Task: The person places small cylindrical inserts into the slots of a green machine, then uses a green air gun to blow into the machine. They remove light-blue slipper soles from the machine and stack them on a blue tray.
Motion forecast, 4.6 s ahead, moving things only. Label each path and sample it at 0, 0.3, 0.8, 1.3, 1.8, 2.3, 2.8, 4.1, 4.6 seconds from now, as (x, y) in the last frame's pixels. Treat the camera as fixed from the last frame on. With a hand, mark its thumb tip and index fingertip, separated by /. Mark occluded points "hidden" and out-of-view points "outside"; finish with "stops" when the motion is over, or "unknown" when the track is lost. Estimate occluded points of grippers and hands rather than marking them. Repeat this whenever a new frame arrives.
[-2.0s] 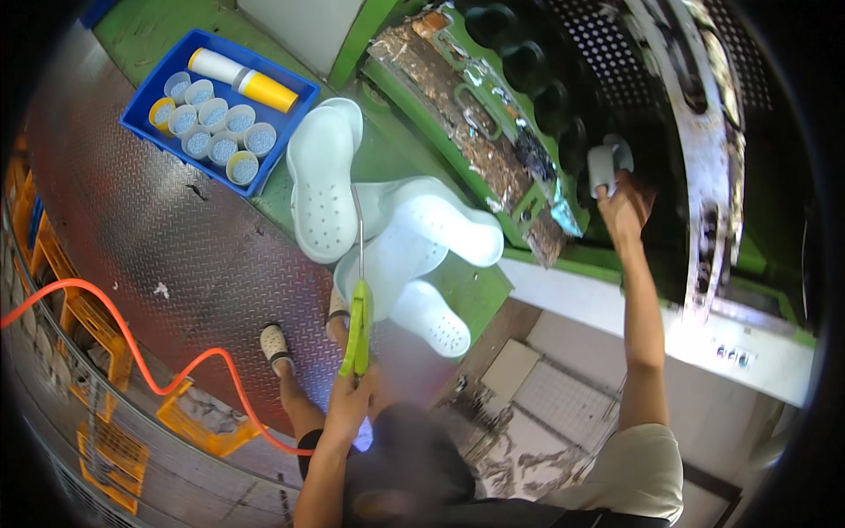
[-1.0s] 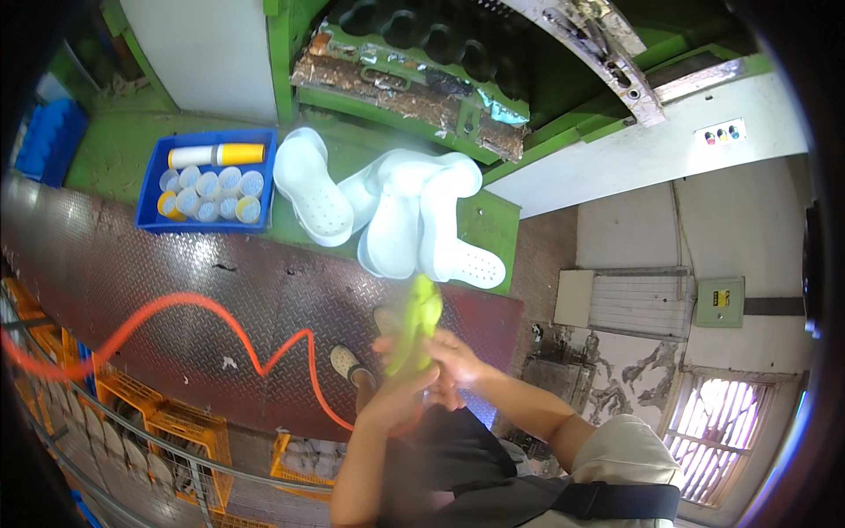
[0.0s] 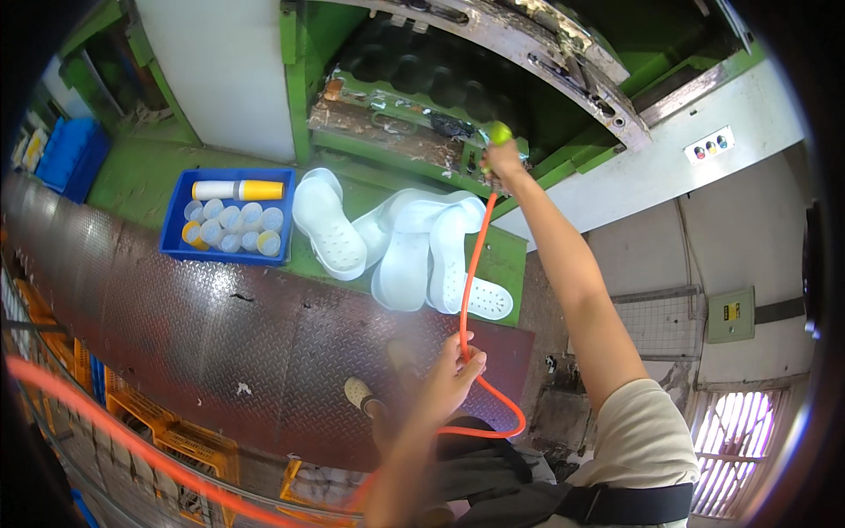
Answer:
green air gun with orange hose: (499, 140) (481, 131) (467, 104) (401, 97) (470, 77) (502, 170) (448, 167) (361, 145) (178, 145)
left hand: (483, 357)/(472, 335) (487, 366)/(471, 343) (477, 346)/(456, 306) (505, 311)/(475, 276) (424, 284)/(394, 243) (341, 348)/(339, 323) (268, 347)/(271, 322) (232, 249)/(235, 231) (151, 228)/(146, 223)
right hand: (488, 142)/(490, 148) (471, 135)/(470, 140) (458, 106)/(461, 110) (397, 101)/(409, 98) (448, 77)/(449, 84) (477, 163)/(478, 168) (419, 159)/(416, 162) (326, 120)/(319, 131) (269, 255)/(287, 237)

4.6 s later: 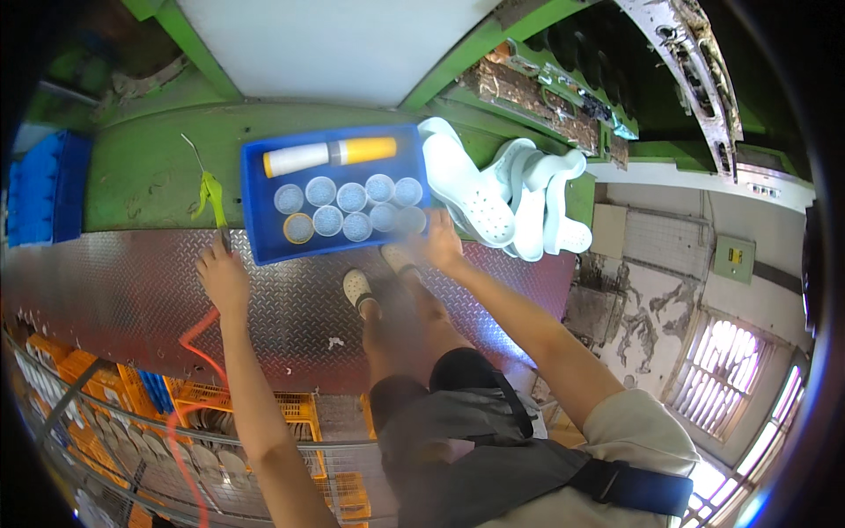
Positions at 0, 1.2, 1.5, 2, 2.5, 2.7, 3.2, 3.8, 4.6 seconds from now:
white cup with yellowish inside: (411, 222) (646, 134) (632, 115) (631, 89) hidden hidden hidden hidden hidden
white cup: (384, 216) (432, 210) (508, 210) (537, 209) (618, 169) (622, 152) (606, 91) (603, 132) hidden
white cup: (357, 226) (402, 226) (485, 223) (516, 222) (607, 171) (613, 169) (587, 179) (616, 140) (587, 70)
left hand: (238, 249)/(224, 243) (414, 246)/(426, 225) (491, 243)/(502, 225) (522, 240)/(530, 222) (608, 194)/(618, 178) (618, 189)/(626, 170) (590, 196)/(592, 185) (621, 162)/(626, 161) (546, 217)/(544, 202)
right hand: (412, 234)/(427, 210) (635, 134)/(655, 133) (626, 123)/(634, 111) (629, 72)/(632, 61) (611, 190)/(611, 150) (621, 176)/(627, 138) (620, 99)/(616, 78) (607, 144)/(612, 114) (604, 76)/(604, 55)

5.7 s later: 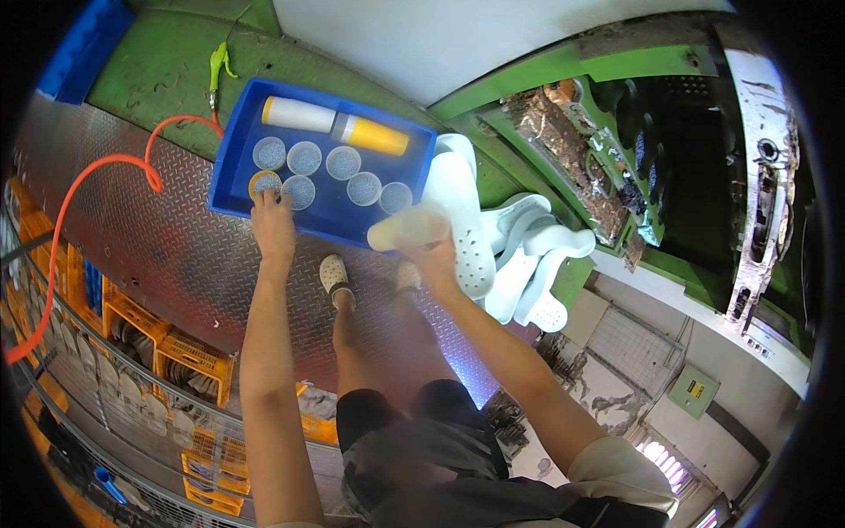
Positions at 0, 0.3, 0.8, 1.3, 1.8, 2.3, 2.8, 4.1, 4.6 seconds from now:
white cup: (420, 228) (398, 236) hidden hidden hidden hidden hidden hidden hidden
white cup: (298, 193) (300, 194) (521, 259) (632, 137) (641, 99) hidden hidden hidden hidden
yellow cup: (264, 186) (266, 192) (454, 264) (484, 260) (542, 243) (654, 224) (625, 99) (388, 233) (387, 234)
left hand: (285, 209)/(286, 200) (290, 219)/(290, 208) (447, 299)/(465, 270) (473, 289)/(484, 268) (522, 275)/(537, 252) (638, 269)/(665, 239) (502, 281)/(511, 261) (351, 210)/(360, 197) (338, 194)/(343, 182)
right hand: (396, 244)/(418, 218) (387, 255)/(414, 216) (485, 283)/(520, 231) (638, 160)/(642, 128) (656, 109)/(651, 88) (607, 239)/(606, 191) (634, 116)/(631, 83) (422, 242)/(416, 197) (408, 221)/(419, 180)

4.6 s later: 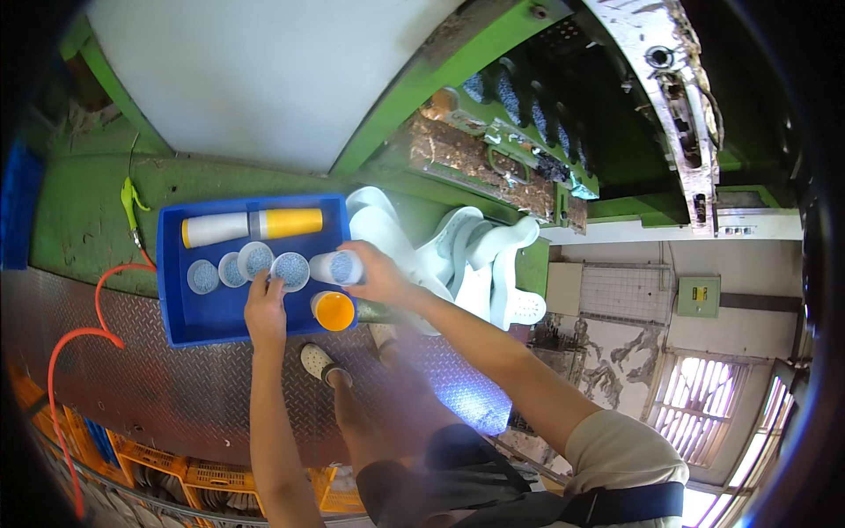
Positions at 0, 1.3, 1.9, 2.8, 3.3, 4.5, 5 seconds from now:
white cup: (339, 268) hidden (517, 108) hidden hidden hidden hidden
white cup: (289, 272) (408, 311) (463, 280) (534, 50) (520, 32) hidden hidden
white cup: (255, 260) (364, 327) (397, 307) (414, 298) (406, 292) (582, 123) (551, 70)
left hand: (278, 290)/(277, 278) (406, 340)/(384, 335) (452, 322)/(438, 312) (434, 314)/(432, 304) (425, 308)/(422, 298) (618, 385)/(636, 367) (412, 371)/(396, 359)
right hand: (349, 290)/(344, 248) (491, 4)/outside (514, 134)/(527, 95) (531, 67)/(545, 41) (532, 39)/(528, 20) (568, 145)/(583, 119) (554, 88)/(566, 65)

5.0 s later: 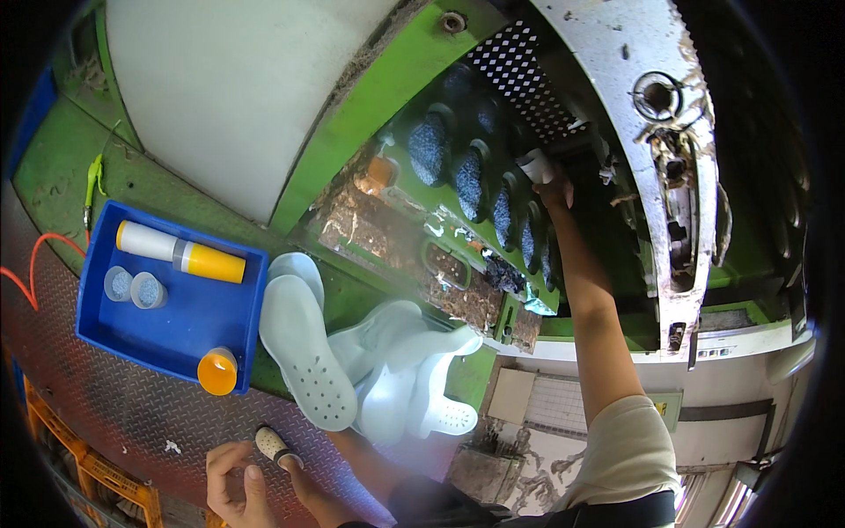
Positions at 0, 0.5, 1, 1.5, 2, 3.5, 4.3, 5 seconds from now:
white cup: (536, 166) (537, 137) (527, 136) (512, 135) (251, 370) (214, 376) stops
white cup: (147, 290) (147, 290) (147, 290) (147, 290) (147, 290) (549, 182) (566, 166) hidden
white cup: (119, 284) (119, 284) (119, 284) (119, 284) (119, 284) (336, 419) (358, 419) (553, 275)
left hand: (257, 467)/(246, 448) (231, 440)/(223, 428) (224, 442)/(218, 432) (175, 448)/(171, 439) (147, 321)/(146, 298) (361, 433)/(355, 433) (383, 436)/(378, 434) (516, 446)/(534, 428)
right hand: (535, 186)/(553, 162) (554, 133)/(562, 127) (480, 95)/(504, 79) (496, 125)/(527, 116) (231, 400)/(255, 346) (548, 190)/(560, 172) (563, 184)/(579, 168) (523, 306)/(537, 278)

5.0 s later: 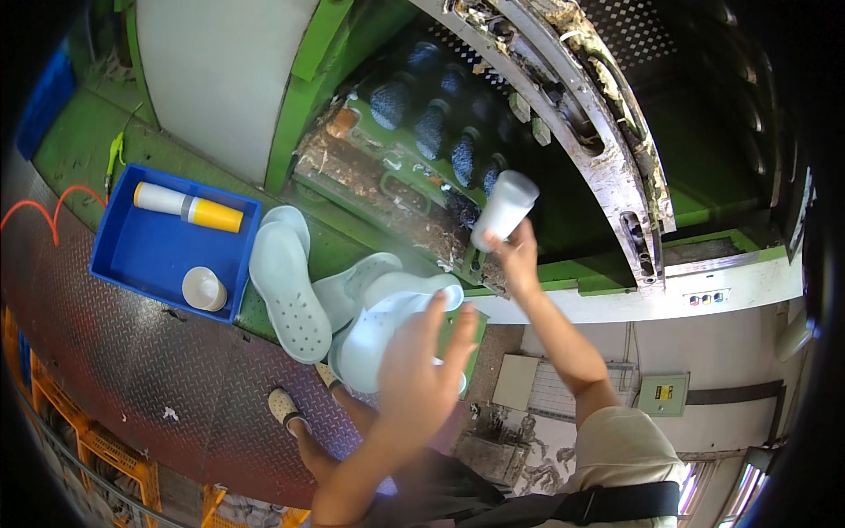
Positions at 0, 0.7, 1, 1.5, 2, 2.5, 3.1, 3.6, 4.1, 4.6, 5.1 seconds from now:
green air gun with orange hose: (115, 150) (115, 150) (115, 150) (115, 150) (115, 150) (115, 150) (115, 150) (115, 150) (141, 346) (498, 216) (531, 119)
white cup: (508, 203) (539, 167) (541, 155) (544, 153) (499, 244) (290, 386) (204, 233) (171, 249) stops
left hand: (462, 344)/(470, 308) (306, 383)/(294, 365) (308, 383)/(295, 365) (316, 401)/(301, 385) (327, 422)/(306, 402) (311, 463)/(258, 434) (144, 365)/(130, 349) (86, 197)/(85, 200) outside (234, 457)/(231, 452) (300, 365)/(298, 353)
right hand: (486, 237)/(501, 216) (532, 167)/(548, 159) (530, 151)/(549, 139) (543, 155)/(564, 141) (491, 274)/(503, 247) (306, 435)/(297, 390) (222, 245)/(229, 201) (281, 276)/(278, 238) (81, 356)/(74, 373) (447, 264)/(427, 238) (497, 138)/(484, 128)

